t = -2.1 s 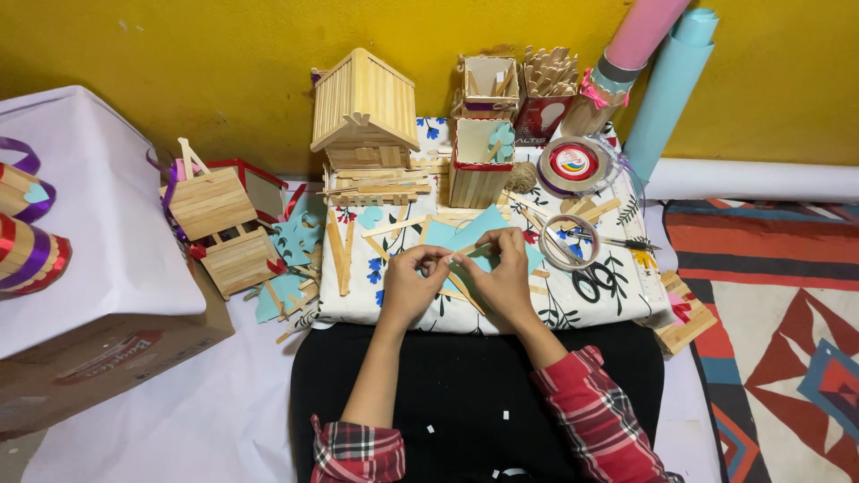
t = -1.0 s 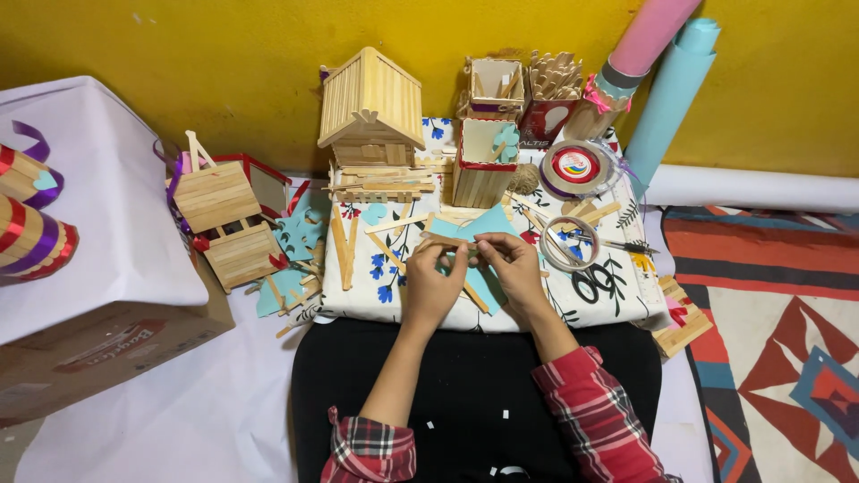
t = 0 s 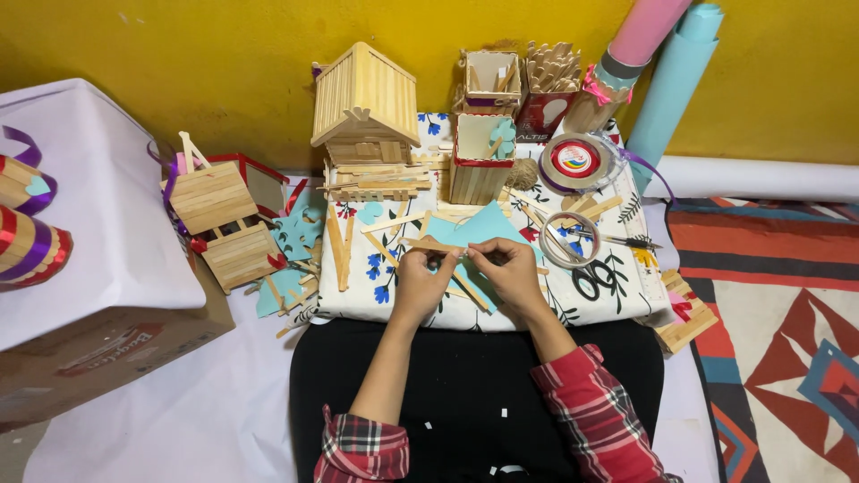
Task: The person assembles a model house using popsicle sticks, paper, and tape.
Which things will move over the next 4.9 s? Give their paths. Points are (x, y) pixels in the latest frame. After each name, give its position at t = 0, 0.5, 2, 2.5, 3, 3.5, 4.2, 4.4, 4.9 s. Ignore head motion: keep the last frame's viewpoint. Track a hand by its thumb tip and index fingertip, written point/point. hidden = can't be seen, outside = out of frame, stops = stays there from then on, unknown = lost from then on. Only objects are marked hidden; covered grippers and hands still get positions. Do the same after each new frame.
wooden popsicle stick: (435, 247) (438, 247) (438, 239) (472, 238) (458, 276) (452, 291) stops
left hand: (460, 254)/(455, 262) (462, 252)/(457, 261) (458, 251)/(456, 249) (446, 261)/(465, 252) (454, 261)/(472, 258) (469, 273)/(472, 265) (468, 275)/(469, 273) stops
right hand: (466, 253)/(470, 247) (466, 255)/(470, 248) (464, 247)/(474, 249) (560, 218)/(569, 198) (493, 246)/(482, 249) (480, 259)/(479, 249) stops

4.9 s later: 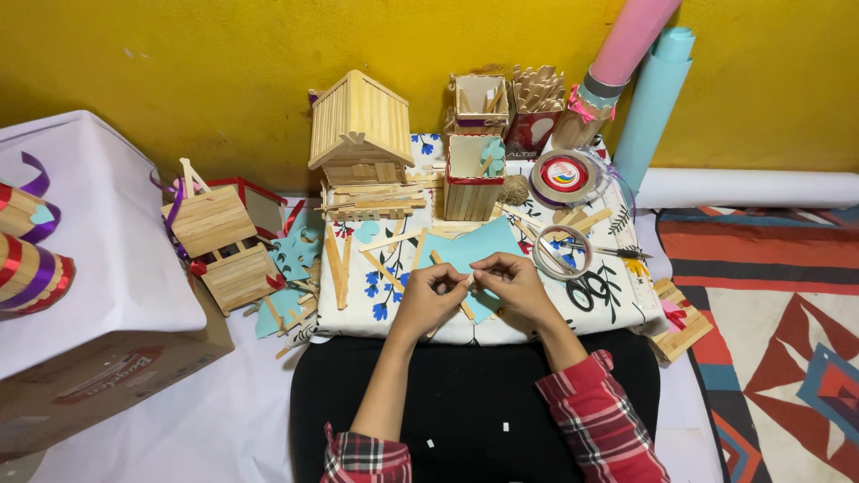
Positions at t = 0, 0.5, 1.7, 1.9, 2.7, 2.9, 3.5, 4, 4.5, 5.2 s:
wooden popsicle stick: (454, 305) (449, 308) (453, 296) (454, 296) (449, 279) (454, 272) (483, 266) (466, 268) (460, 269) (506, 257)
light blue paper square edged with a stick: (479, 256) (479, 256) (479, 256) (479, 256) (479, 256) (479, 256) (484, 263) (488, 255) (482, 253) (452, 227)
left hand: (465, 288)/(466, 286) (464, 288)/(465, 286) (460, 285)/(463, 279) (461, 284)/(463, 279) (448, 262)/(449, 266) (445, 260)/(445, 268) (456, 267)/(435, 240) (453, 261)/(442, 251) (451, 260)/(445, 253) (415, 252)/(406, 244)
right hand: (476, 277)/(475, 267) (476, 276)/(474, 266) (509, 249)/(501, 255) (502, 252)/(505, 254) (527, 248)/(538, 225) (461, 281)/(444, 273) (486, 259)/(482, 257) (466, 274)/(466, 267) (460, 275)/(462, 267) (508, 254)/(504, 257)

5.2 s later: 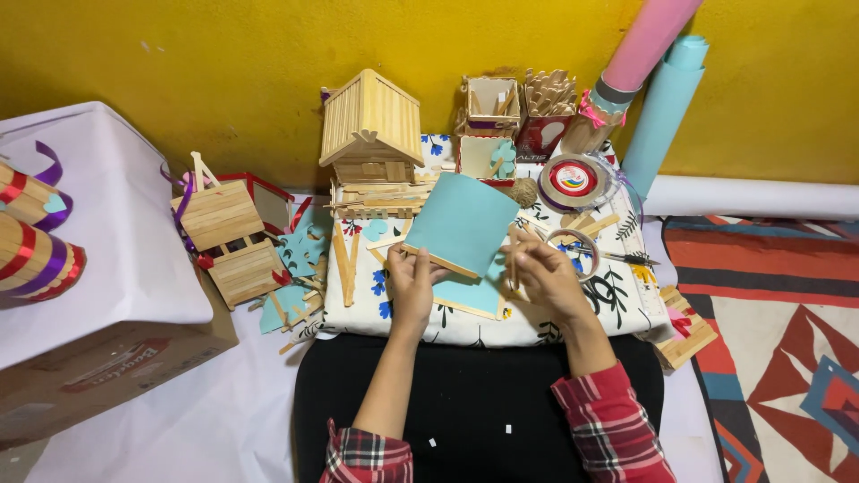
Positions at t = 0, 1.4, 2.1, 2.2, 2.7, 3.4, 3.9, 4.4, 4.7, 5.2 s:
wooden popsicle stick: (513, 258) hidden hidden hidden (505, 244) (501, 240) (497, 240) stops
light blue paper square edged with a stick: (462, 225) (464, 216) (463, 214) (462, 214) (449, 243) (455, 222) (454, 225) (453, 224) (452, 226) (448, 230)
left hand: (421, 251)/(412, 243) (462, 258)/(456, 263) (464, 258)/(457, 260) (476, 271)/(462, 265) (458, 254)/(453, 249) (485, 263)/(467, 277) (475, 271)/(468, 273) (475, 276)/(470, 277) (475, 276)/(472, 280) (479, 291)/(468, 287)
right hand: (515, 255)/(511, 257) (480, 261)/(478, 270) (479, 263)/(481, 284) (480, 262)/(481, 282) (494, 259)/(522, 226) (483, 261)/(487, 250) (482, 260)/(485, 250) (479, 261)/(485, 248) stops

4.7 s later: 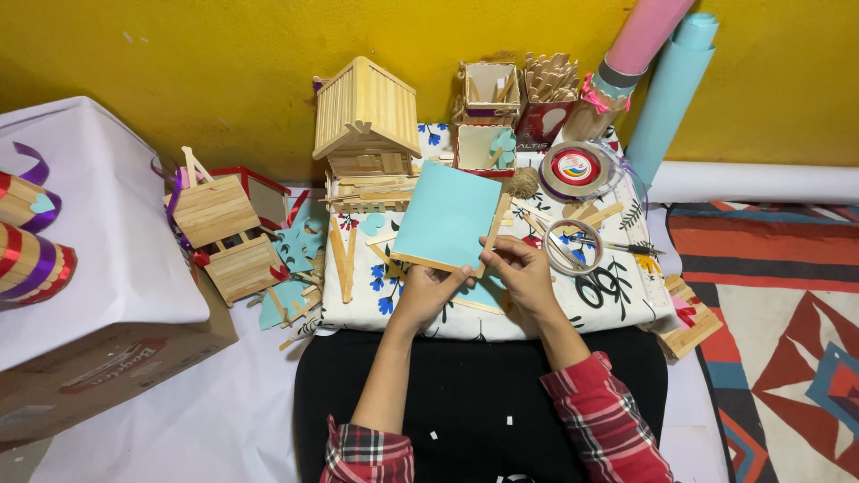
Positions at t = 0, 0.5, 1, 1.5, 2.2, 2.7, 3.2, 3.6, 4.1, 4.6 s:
wooden popsicle stick: (493, 232) (490, 234) (493, 246) (499, 246) (501, 249) (501, 255) (500, 254) stops
light blue paper square edged with a stick: (448, 217) (444, 222) (455, 223) (462, 222) (477, 219) (483, 216) stops
left hand: (473, 268)/(470, 272) (477, 283)/(467, 279) (476, 291)/(467, 281) (473, 286)/(470, 277) (469, 267)/(464, 264) (472, 271)/(464, 274) (469, 266)/(464, 272) (464, 260)/(463, 273) (460, 258)/(459, 271) (461, 261)/(453, 264)
right hand: (478, 254)/(483, 240) (474, 256)/(480, 241) (498, 242)/(506, 232) (499, 239)/(507, 238) (508, 242)/(525, 225) (530, 230)/(532, 239) (532, 230)/(532, 241) (530, 229)/(528, 237) (527, 231)/(525, 239) (518, 237)/(521, 248)

